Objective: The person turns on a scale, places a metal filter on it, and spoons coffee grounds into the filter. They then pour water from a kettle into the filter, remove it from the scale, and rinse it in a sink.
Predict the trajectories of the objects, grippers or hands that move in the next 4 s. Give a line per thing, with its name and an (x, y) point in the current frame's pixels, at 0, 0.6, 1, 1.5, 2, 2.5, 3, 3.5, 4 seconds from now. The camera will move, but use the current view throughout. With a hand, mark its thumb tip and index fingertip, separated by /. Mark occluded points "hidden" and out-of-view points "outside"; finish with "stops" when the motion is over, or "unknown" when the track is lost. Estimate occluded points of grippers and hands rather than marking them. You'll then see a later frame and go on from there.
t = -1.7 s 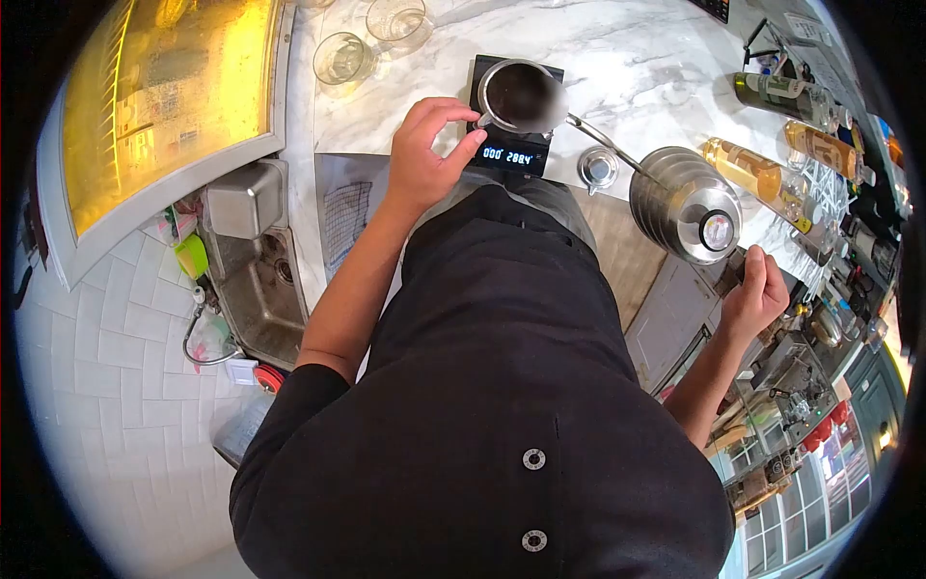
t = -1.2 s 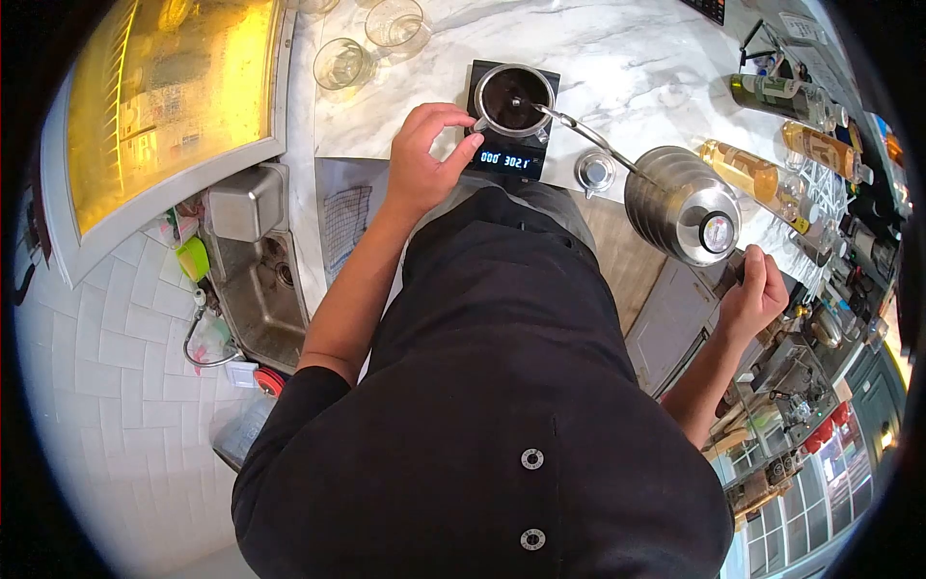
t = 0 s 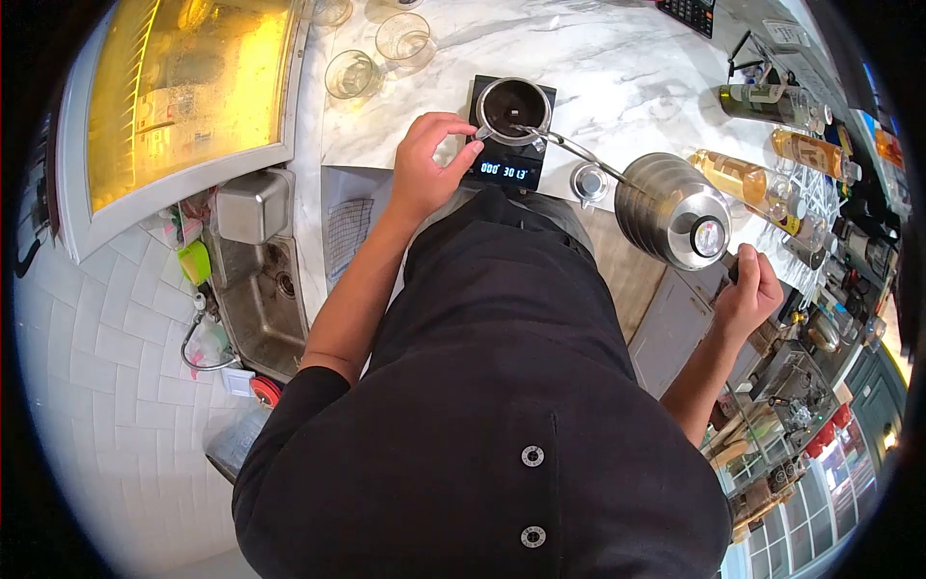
steel gooseneck kettle: (673, 211) (672, 199) (670, 209) (661, 194) (658, 138) (625, 64) (598, 44) stops
left hand: (478, 148)/(470, 133) (477, 147)/(470, 133) (474, 147)/(467, 131) (468, 149)/(461, 131) (445, 158)/(437, 147) (453, 151)/(442, 137) (445, 144)/(435, 130) (447, 140)/(440, 126) (468, 131)/(462, 116)
right hand: (747, 249)/(736, 253) (745, 236)/(735, 263) (742, 242)/(732, 262) (737, 225)/(728, 255) (740, 174)/(729, 199) (692, 77)/(684, 110) (661, 52)/(647, 73) (644, 58)/(632, 86) (586, 124)/(588, 119)

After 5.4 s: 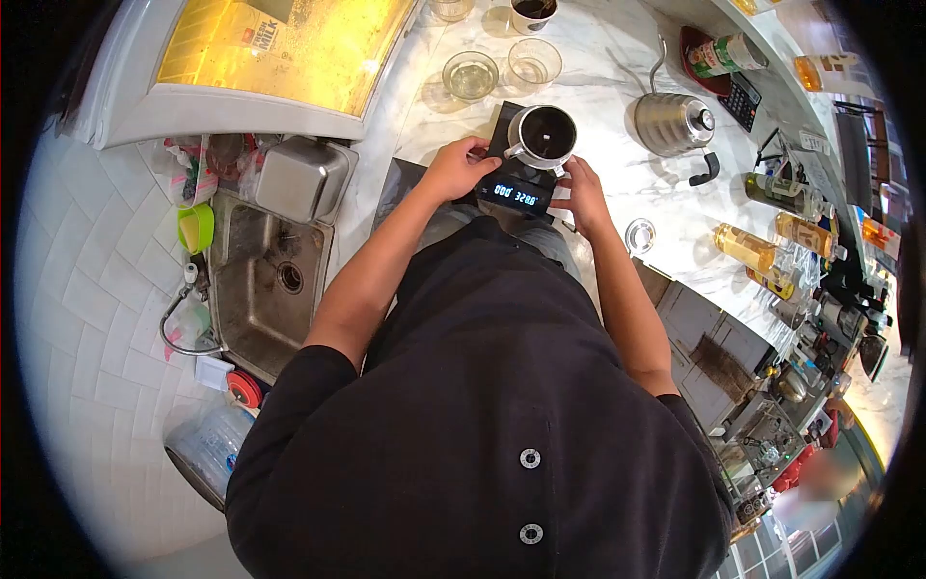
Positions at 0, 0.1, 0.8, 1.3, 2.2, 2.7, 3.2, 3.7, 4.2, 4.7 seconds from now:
black digital scale: (525, 162) (521, 160) (521, 159) (524, 167) (529, 191) (468, 216) (445, 228) (532, 187) (570, 173) (570, 171)
metal coffee filter pot with handles: (544, 136) (537, 134) (535, 137) (540, 142) (529, 173) (471, 205) (447, 219) (546, 174) (586, 160) (583, 154)
left hand: (498, 164)/(488, 146) (492, 163)/(483, 147) (493, 153)/(485, 144) (489, 153)/(489, 151) (489, 194)/(491, 190) (429, 234)/(427, 227) (404, 244)/(404, 236) (493, 186)/(491, 181) (535, 163)/(533, 161) (536, 163)/(533, 160)
right hand: (570, 158)/(560, 156) (568, 154)/(556, 153) (572, 148)/(558, 149) (564, 158)/(556, 158) (562, 167)/(555, 168) (491, 183)/(488, 184) (468, 197)/(463, 199) (570, 170)/(563, 169) (605, 161)/(597, 161) (616, 159)/(615, 153)

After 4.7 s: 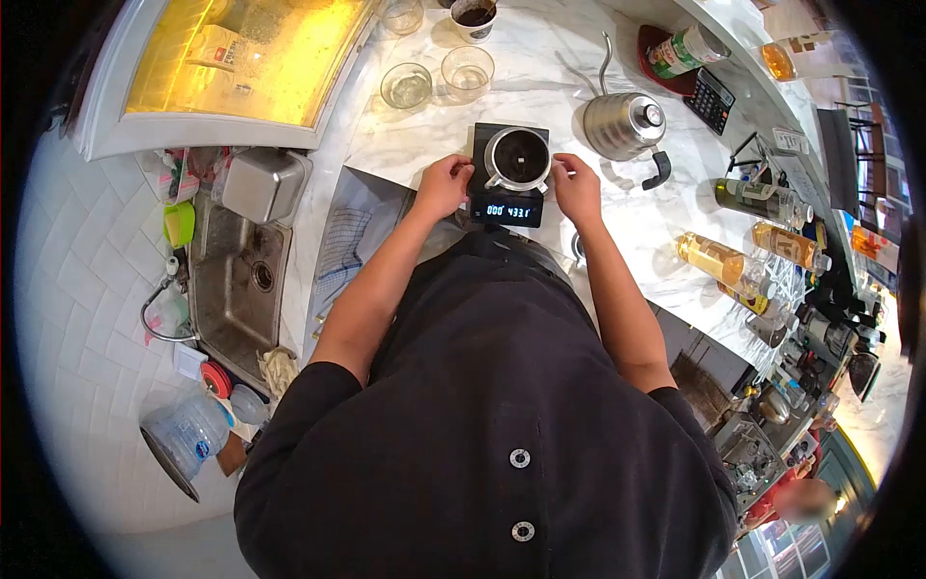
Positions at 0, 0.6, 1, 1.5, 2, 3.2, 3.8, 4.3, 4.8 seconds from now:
metal coffee filter pot with handles: (518, 158) (520, 156) (464, 171) (302, 255) (268, 292) stops
left hand: (472, 169)/(472, 166) (489, 186)/(486, 174) (436, 216)/(432, 207) (295, 301)/(293, 294) (264, 328)/(265, 323) (266, 328)/(262, 318) (300, 337)/(296, 326) (453, 275)/(448, 256) (518, 228)/(517, 210)
right hand: (556, 163)/(557, 157) (539, 190)/(536, 199) (496, 200)/(498, 210) (338, 262)/(348, 266) (295, 291)/(305, 294) (297, 286)/(302, 279) (338, 270)/(338, 258) (559, 245)/(557, 231) (664, 179)/(682, 173)

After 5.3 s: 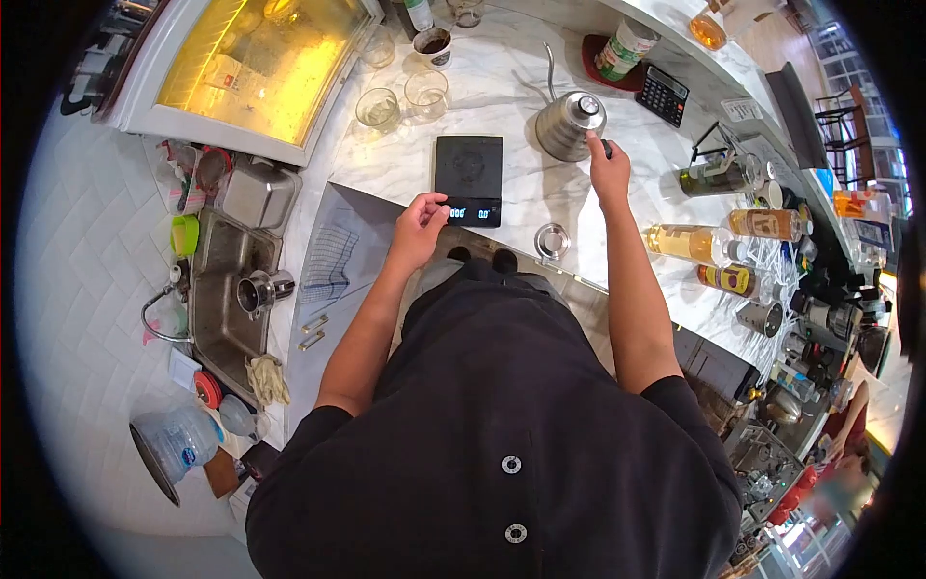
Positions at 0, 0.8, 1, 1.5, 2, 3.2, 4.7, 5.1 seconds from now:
steel gooseneck kettle: (570, 126) (564, 159) (500, 188) (339, 286) (308, 307) (312, 309) stops
left hand: (446, 209)/(446, 198) (395, 272)/(392, 263) (359, 299)/(355, 291) (267, 343)/(262, 335) (251, 328)/(245, 320) stops
right hand: (589, 134)/(592, 159) (612, 181)/(613, 208) (551, 207)/(555, 233) (348, 296)/(362, 307) (303, 320)/(323, 328) (309, 324)/(327, 333) stops

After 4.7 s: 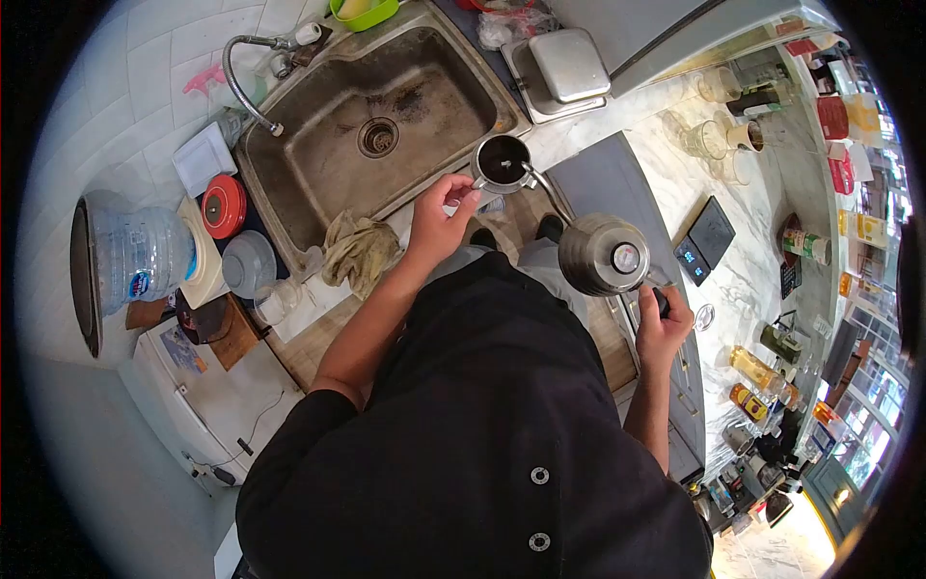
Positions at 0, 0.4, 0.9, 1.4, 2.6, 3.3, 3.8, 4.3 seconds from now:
steel gooseneck kettle: (603, 255) (598, 259) (598, 242) (622, 192) (628, 188) (627, 212) (625, 222) (622, 229)
right hand: (644, 287)/(651, 309) (641, 291)/(649, 310) (649, 275)/(651, 289) (681, 216)/(683, 219) (684, 203)/(694, 214) (689, 235)/(689, 242) (682, 251)/(687, 260) (680, 254)/(689, 270)

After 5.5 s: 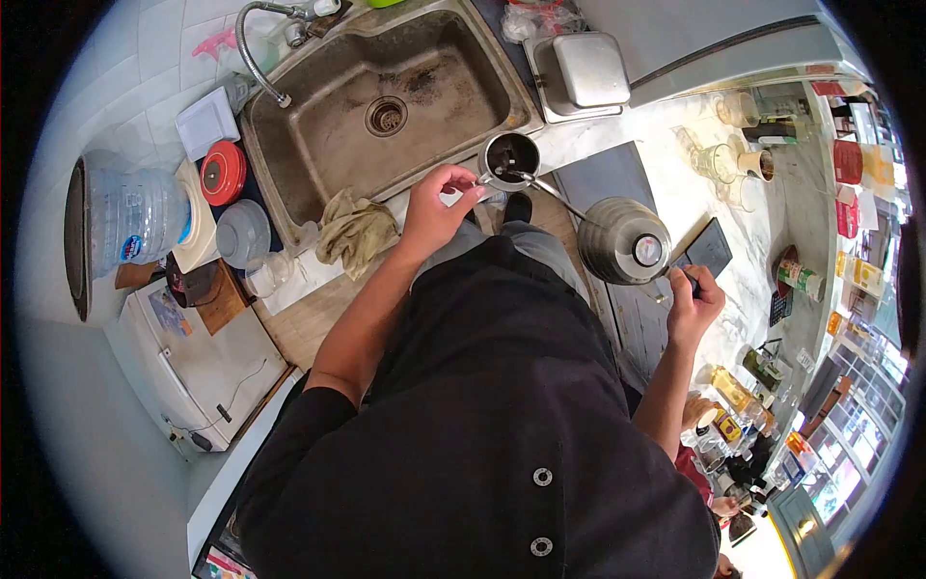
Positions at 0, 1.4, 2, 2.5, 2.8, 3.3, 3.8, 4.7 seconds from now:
steel gooseneck kettle: (624, 242) (626, 231) (631, 244) (624, 233) (627, 232) (631, 229) (629, 231) (631, 222)
right hand: (678, 272)/(680, 288) (677, 262)/(679, 276) (681, 276)/(685, 285) (679, 267)/(680, 282) (680, 262)/(682, 276) (683, 258)/(687, 274) (681, 259)/(686, 274) (684, 250)/(686, 264)

